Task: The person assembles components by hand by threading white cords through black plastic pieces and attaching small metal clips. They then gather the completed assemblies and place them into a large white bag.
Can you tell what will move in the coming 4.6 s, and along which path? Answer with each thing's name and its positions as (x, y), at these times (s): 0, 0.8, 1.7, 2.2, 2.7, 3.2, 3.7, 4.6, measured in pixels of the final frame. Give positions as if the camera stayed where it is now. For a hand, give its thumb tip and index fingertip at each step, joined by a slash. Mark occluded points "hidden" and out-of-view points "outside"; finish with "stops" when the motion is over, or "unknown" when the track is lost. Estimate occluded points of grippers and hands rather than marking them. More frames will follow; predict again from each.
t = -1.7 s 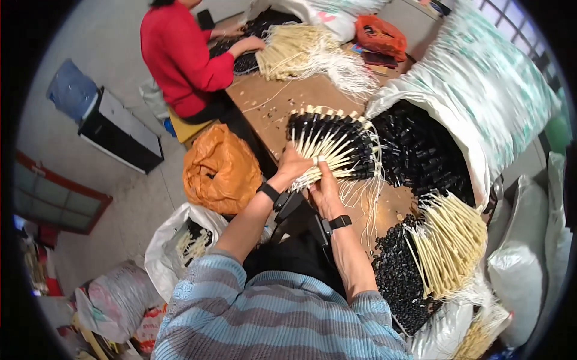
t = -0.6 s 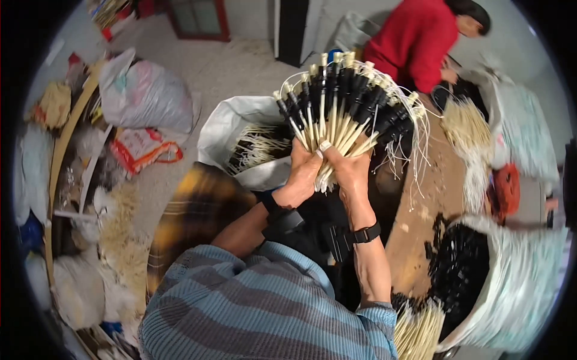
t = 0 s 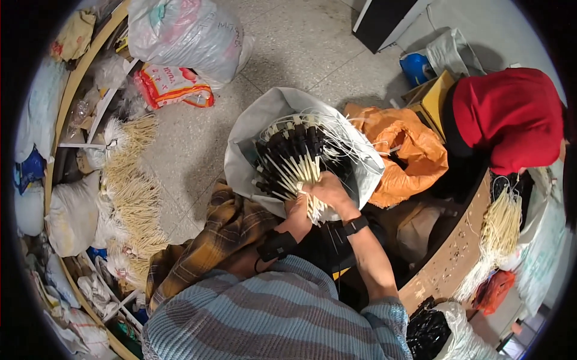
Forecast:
large white woven bag: (302, 151) (302, 151) (294, 161) (300, 163) (297, 161) (299, 155) (295, 151) (309, 158)
left hand: (309, 198)/(305, 183) (342, 145)/(343, 133) (266, 172)/(272, 171) (257, 189)/(269, 189) (278, 153)/(302, 146) (281, 144)/(314, 140) (269, 163)/(300, 150) (243, 124)/(246, 125)
right hand: (303, 184)/(314, 186) (307, 216)/(309, 210) (304, 237)/(307, 236) (305, 238)/(308, 237) (361, 196)/(387, 189) (356, 191)/(362, 189) (323, 200)/(318, 215) (350, 208)/(341, 212)

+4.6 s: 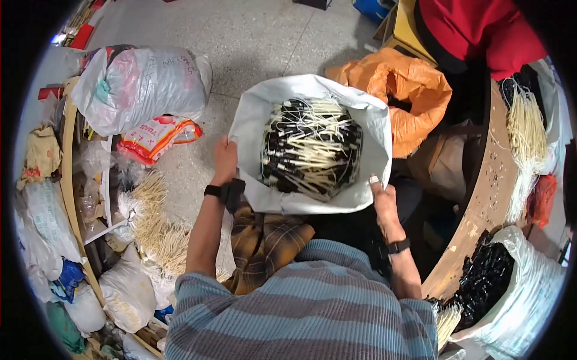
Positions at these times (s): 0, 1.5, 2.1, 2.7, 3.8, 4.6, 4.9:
large white woven bag: (311, 144) (463, 296) stops
left hand: (234, 142)/(238, 140) (406, 242)/(413, 247) (374, 156)/(379, 156) (364, 151)/(367, 151) (361, 163)/(367, 157) (480, 234)/(492, 229) (443, 268)/(460, 265)
right hand: (371, 175)/(365, 183) (315, 315)/(308, 315) (325, 291)/(328, 287) (263, 281)/(262, 278) (304, 293)/(301, 286) (285, 307)/(285, 308) (300, 318)/(298, 318)

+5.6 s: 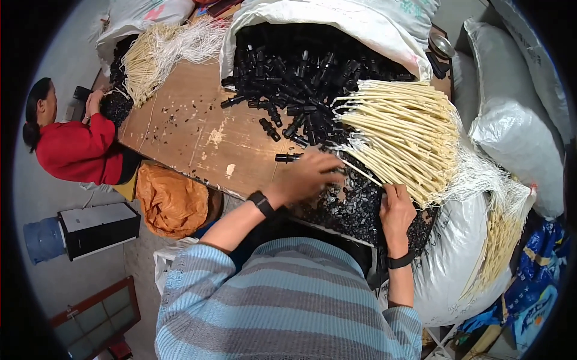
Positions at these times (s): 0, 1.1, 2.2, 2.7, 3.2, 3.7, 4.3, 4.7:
cream plastic rod with white cord: (363, 174) (338, 198) (298, 184) (296, 192) (316, 195) (301, 196) (303, 192) (320, 177)
black plastic tube piece: (288, 157) (316, 176) (320, 183) (321, 196) (324, 197) (326, 196) (334, 194) (333, 181)
left hand: (320, 181)/(342, 177) (313, 177)/(327, 173) (310, 190)/(326, 175) (314, 198)/(331, 185) (320, 194)/(328, 189) (259, 164)/(263, 156) (334, 194)/(347, 190) (325, 187)/(333, 177)
right hand: (388, 198)/(386, 187) (348, 205)/(344, 185) (343, 196)/(340, 188) (331, 202)/(330, 191) (332, 199)/(330, 192) (336, 194)/(333, 194) (339, 188)/(332, 184) (342, 185)/(342, 180)

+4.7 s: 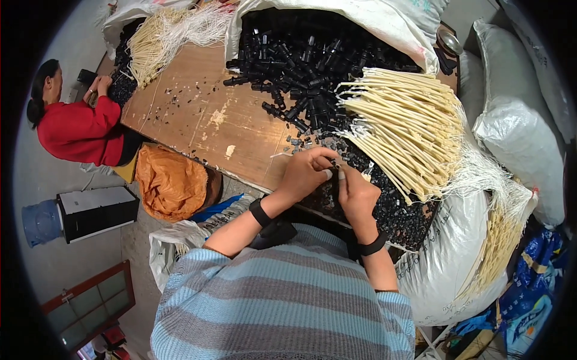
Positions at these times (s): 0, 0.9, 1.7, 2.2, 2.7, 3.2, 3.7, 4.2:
cream plastic rod with white cord: (320, 162) (310, 171) (210, 150) stops
black plastic tube piece: (334, 166) (326, 172) (212, 128) stops
cream plastic rod with white cord: hidden hidden hidden (353, 150) (338, 182) (296, 149) (293, 166) (294, 177)
black plastic tube piece: hidden hidden hidden (282, 115) (318, 168) (302, 145) (318, 166) (318, 180)
left hand: (326, 173)/(334, 163) (319, 183)/(332, 168) (257, 130)/(259, 113) (291, 133)/(304, 124) (310, 163)/(326, 162) (301, 156)/(306, 152) (309, 170)/(323, 159) (311, 187)/(332, 168)
right hand: (342, 172)/(343, 166) (339, 184)/(337, 170) (366, 170)/(371, 167) (370, 176)/(372, 171) (349, 190)/(347, 172) (355, 189)/(357, 187) (341, 179)/(340, 174) (329, 185)/(327, 177)

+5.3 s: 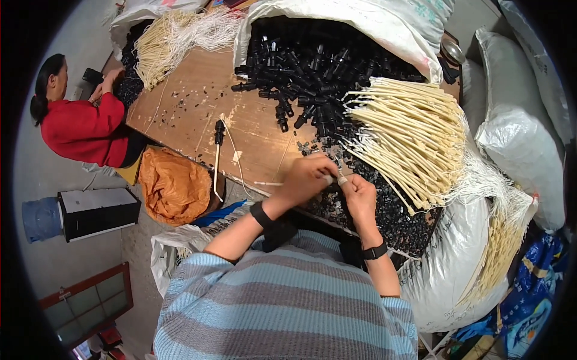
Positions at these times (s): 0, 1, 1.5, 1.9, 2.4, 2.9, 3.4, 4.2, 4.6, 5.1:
cream plastic rod with white cord: (299, 184) (303, 177) (303, 177) (307, 178) (321, 172) (317, 170) (311, 176) (320, 165) stops
black plastic tube piece: (326, 181) (330, 175) (333, 179) (332, 179) (331, 176) (334, 179) stops
left hand: (322, 174)/(328, 169) (328, 172)/(329, 166) (329, 185)/(342, 171) (329, 186)/(340, 168) (332, 178)/(339, 169) (332, 177)/(346, 165) (331, 184)/(347, 169) (330, 184)/(340, 177) (329, 180)/(334, 174) (331, 176)/(342, 168)
right hand: (342, 180)/(339, 182) (340, 184)/(340, 180) (347, 191)/(343, 176) (349, 184)/(350, 173) (346, 185)/(347, 179) (347, 188)/(348, 185) (351, 186)/(352, 178) (347, 189)/(350, 187) (345, 191)/(347, 185) (353, 187)/(354, 183)

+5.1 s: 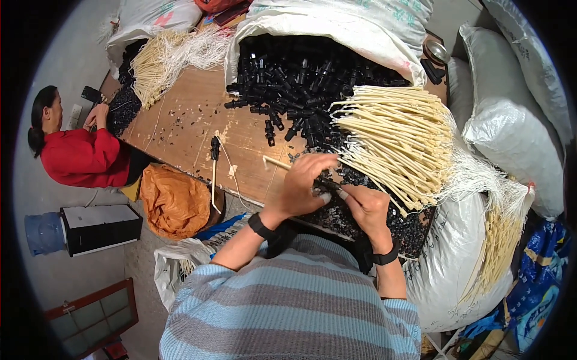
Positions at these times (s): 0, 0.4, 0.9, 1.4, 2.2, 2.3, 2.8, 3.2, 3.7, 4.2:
cream plastic rod with white cord: (308, 176) (297, 182) (274, 183) (268, 184) (207, 164) stops
black plastic tube piece: (326, 185) (323, 187) (302, 185) (301, 184) (214, 145) stops
cream plastic rod with white cord: hidden hidden hidden hidden (358, 167) (363, 173) (339, 171) (337, 198) (298, 165) (290, 183)
black plastic tube piece: (270, 133) (270, 133) (270, 133) (270, 133) (270, 133) (267, 136) (301, 166) (314, 179) (300, 164) (311, 180)
left hand: (322, 184)/(331, 175) (321, 190)/(330, 177) (301, 187)/(309, 174) (295, 184)/(298, 176) (258, 143)/(259, 125) (267, 139)/(268, 130) (295, 172)/(307, 157) (312, 176)/(324, 172) (301, 173)/(302, 167) (302, 186)/(315, 173)
right hand: (343, 193)/(344, 189) (338, 194)/(340, 182) (328, 195)/(320, 180) (310, 189)/(314, 180) (378, 185)/(380, 181) (383, 191)/(386, 189) (360, 193)/(359, 182) (344, 206)/(347, 182) (343, 205)/(346, 197) (335, 189)/(334, 183)

